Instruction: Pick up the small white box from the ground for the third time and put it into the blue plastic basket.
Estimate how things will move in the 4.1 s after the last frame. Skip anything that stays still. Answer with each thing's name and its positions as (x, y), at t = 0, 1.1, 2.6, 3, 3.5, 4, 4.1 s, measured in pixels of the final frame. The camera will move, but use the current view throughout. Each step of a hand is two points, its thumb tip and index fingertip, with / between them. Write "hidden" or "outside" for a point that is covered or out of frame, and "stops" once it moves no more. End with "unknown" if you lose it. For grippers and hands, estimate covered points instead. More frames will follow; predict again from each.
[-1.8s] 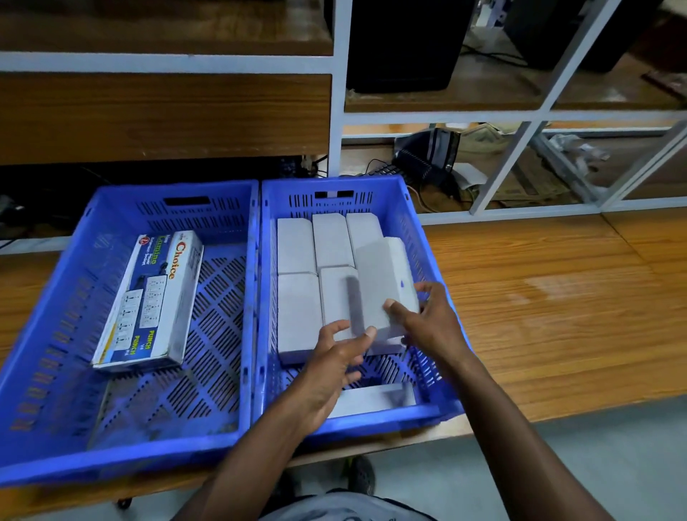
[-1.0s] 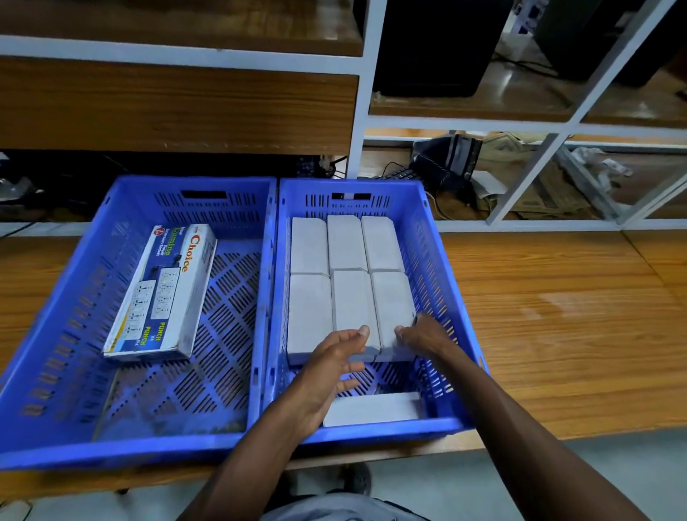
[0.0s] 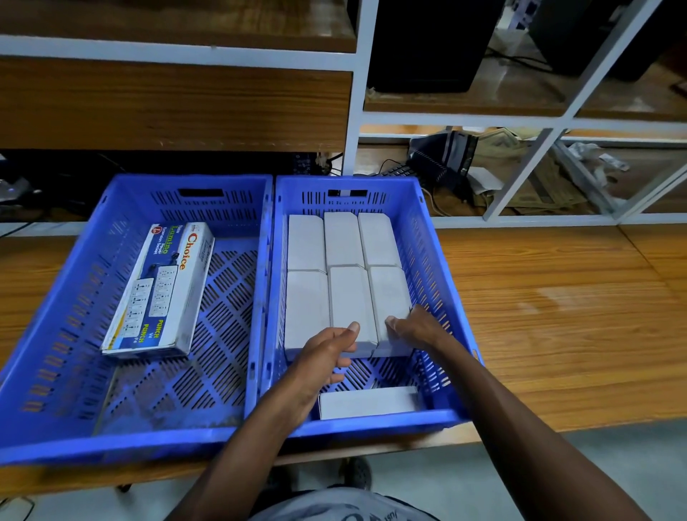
small white box: (391, 307) (394, 292) stops
small white box: (369, 403) (369, 400) (385, 306) (346, 277) (325, 250) (302, 241) (302, 239)
left hand: (352, 323)/(357, 334) (365, 378)/(345, 377) (345, 318)/(342, 301) (336, 300)/(324, 290) (316, 300)/(316, 294) (318, 298)/(325, 300) (318, 297)/(327, 301)
right hand: (387, 317)/(411, 314) (387, 370)/(408, 383) (413, 271)/(417, 271) (350, 308)/(369, 288) (328, 262)/(344, 260) (322, 270)/(326, 260) (322, 268)/(326, 258)

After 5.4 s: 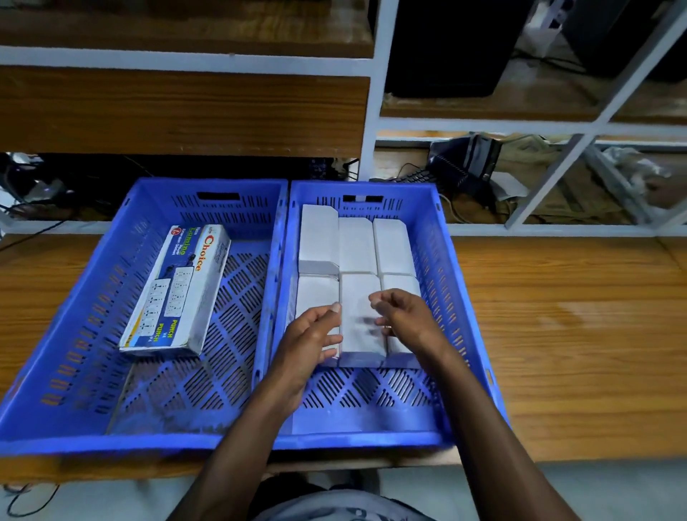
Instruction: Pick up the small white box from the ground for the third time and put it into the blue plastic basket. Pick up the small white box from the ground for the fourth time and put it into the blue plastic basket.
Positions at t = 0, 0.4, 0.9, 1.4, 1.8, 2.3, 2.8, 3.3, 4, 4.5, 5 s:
left hand: (337, 306)/(343, 310) (342, 335)/(348, 352) (336, 325)/(340, 341) (341, 327)/(343, 345) (343, 329)/(344, 352) (351, 333)/(354, 357) (358, 325)/(362, 344) (398, 400)/(396, 422) outside outside outside
right hand: (378, 303)/(372, 305) (392, 325)/(386, 327) (396, 328)/(389, 332) (372, 382)/(366, 387) (401, 379)/(397, 385) (393, 352)/(408, 370) (396, 338)/(399, 348) (450, 465)/(441, 462) outside outside outside

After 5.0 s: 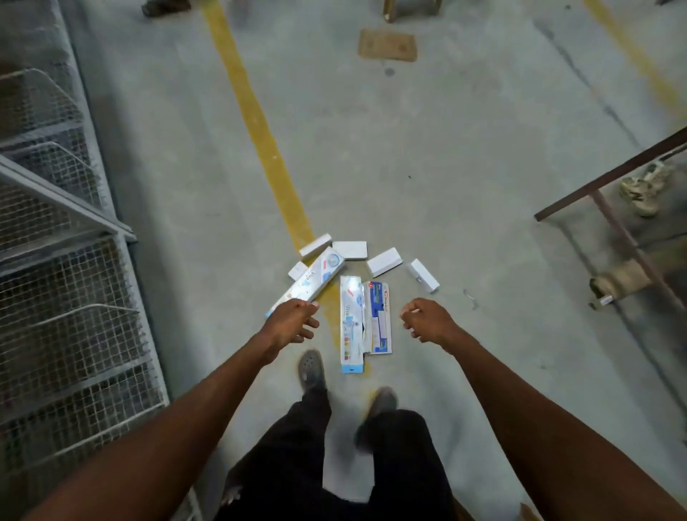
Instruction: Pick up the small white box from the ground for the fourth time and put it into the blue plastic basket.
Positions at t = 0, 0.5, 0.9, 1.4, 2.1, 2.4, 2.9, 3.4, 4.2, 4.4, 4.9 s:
small white box: (298, 271) (298, 271) (298, 271) (302, 267) (292, 255) (310, 236) (322, 242) (323, 245) (322, 249) (322, 248) (321, 259)
small white box: (316, 246) (316, 246) (316, 246) (316, 246) (316, 246) (316, 246) (323, 233) (320, 236) (316, 238) (314, 238) (321, 271)
small white box: (384, 261) (384, 261) (384, 261) (384, 261) (384, 261) (384, 261) (384, 261) (374, 270) (378, 266) (370, 253) (341, 265)
small white box with blue logo: (423, 275) (423, 275) (423, 275) (422, 277) (408, 258) (385, 266) (384, 264) (384, 266) (388, 273) (382, 260) (344, 247)
long white and light blue Viva box: (308, 284) (308, 284) (308, 284) (312, 303) stops
left hand: (317, 301)/(314, 309) (310, 274)/(309, 271) (295, 279)/(300, 262) (305, 287)/(311, 268) (296, 262)/(283, 252) (312, 246)/(302, 234) (321, 254)/(312, 235) (322, 260)/(316, 231) (324, 259)/(310, 236) (324, 256)/(309, 237) (328, 257)/(321, 247)
right hand: (403, 311)/(403, 316) (388, 292)/(388, 290) (400, 276)/(397, 273) (412, 276)/(417, 256) (404, 260)/(413, 253) (387, 266)/(383, 261) (382, 269)/(378, 258) (384, 274)/(380, 258) (387, 281)/(385, 266) (378, 268)/(378, 258) (340, 247)/(336, 246)

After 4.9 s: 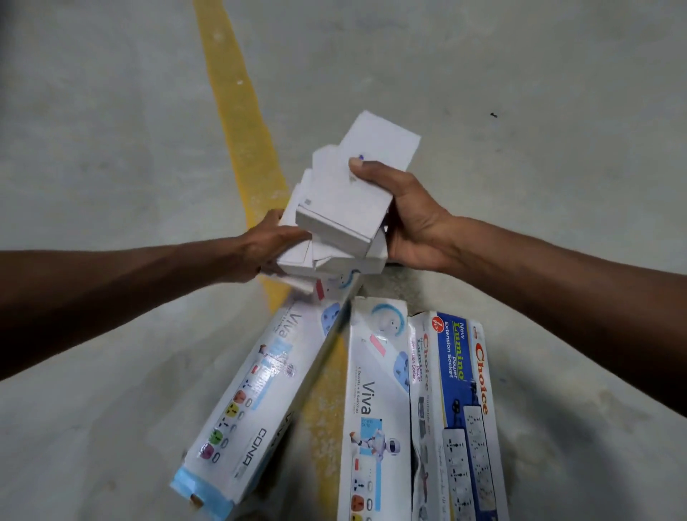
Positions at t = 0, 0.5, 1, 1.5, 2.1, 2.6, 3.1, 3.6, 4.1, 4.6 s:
small white box: (298, 245) (307, 317) (297, 320) (298, 319) (298, 320) (295, 322) (298, 321) (304, 309) hidden hidden
small white box: (295, 279) (321, 332) (314, 332) (312, 328) (311, 331) (309, 335) (313, 333) (319, 320) hidden hidden
small white box: (385, 237) (385, 237) (385, 237) (374, 239) (412, 197) (305, 221) (314, 221) (309, 194) hidden hidden
small white box: (349, 255) (320, 296) (303, 302) (303, 304) (302, 304) (299, 304) (303, 307) (307, 294) hidden hidden
small white box with blue logo: (359, 183) (326, 231) (298, 236) (299, 236) (300, 237) (279, 273) (276, 275) (276, 258) hidden hidden
left hand: (314, 233)/(303, 219) (285, 274)/(314, 277) (267, 207)/(313, 235) (267, 208)/(308, 234) (267, 206)/(311, 235) (268, 206)/(312, 241) (273, 208)/(315, 241) (272, 189)/(318, 209) unknown
right hand: (345, 176)/(335, 190) (318, 216)/(313, 240) (298, 207)/(323, 216) (394, 270)/(391, 212) (391, 223)/(431, 203) (306, 224)/(334, 213) (335, 202)/(320, 221) (331, 176)/(308, 209) unknown

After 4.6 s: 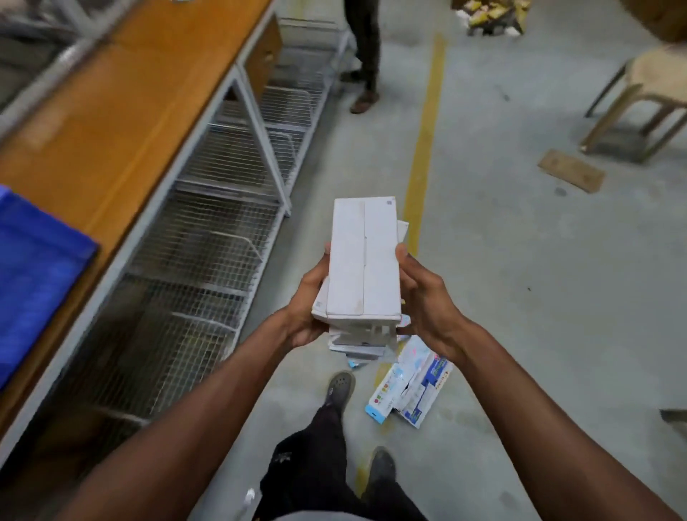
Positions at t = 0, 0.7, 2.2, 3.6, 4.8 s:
small white box: (360, 343) (48, 496) outside outside outside
small white box: (370, 353) outside outside outside outside
small white box: (364, 259) outside outside outside outside
small white box: (363, 333) outside outside outside outside
small white box with blue logo: (333, 309) outside outside outside outside
left hand: (330, 254)/(365, 266) outside/(41, 336) outside outside outside
right hand: (391, 247)/(367, 263) outside outside outside outside

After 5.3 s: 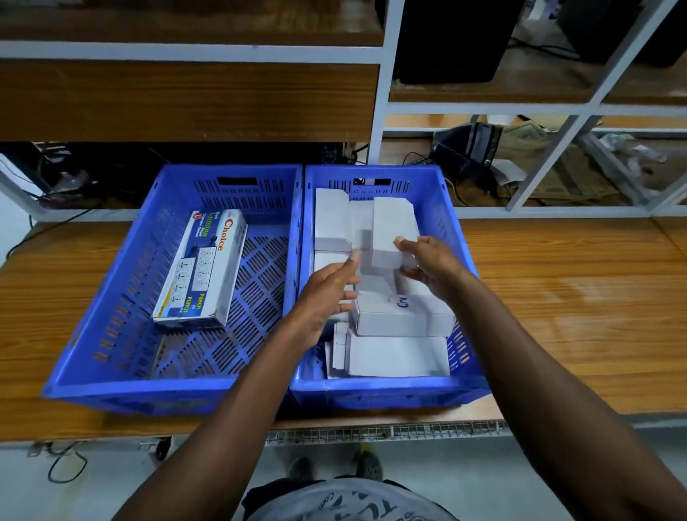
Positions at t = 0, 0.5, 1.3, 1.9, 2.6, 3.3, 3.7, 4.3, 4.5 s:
small white box: (394, 231) (368, 217) stops
small white box with blue logo: (403, 314) (403, 314) (406, 299) (408, 317) (418, 279) (422, 261) (426, 255) (428, 235) (417, 228)
left hand: (355, 251)/(359, 266) (349, 261)/(353, 273) (391, 332)/(372, 288) (384, 318)/(377, 292) (403, 290)/(401, 276) (368, 255)/(351, 249) (376, 236)/(367, 234) (369, 260)/(377, 264) (368, 260)/(378, 266)
right hand: (390, 234)/(406, 242) (367, 235)/(383, 235) (386, 248)/(395, 248) (406, 343)/(408, 303) (436, 263)/(408, 270) (450, 271)/(443, 273) (430, 291)/(432, 296) (416, 248)/(423, 264) (413, 240)/(424, 259)

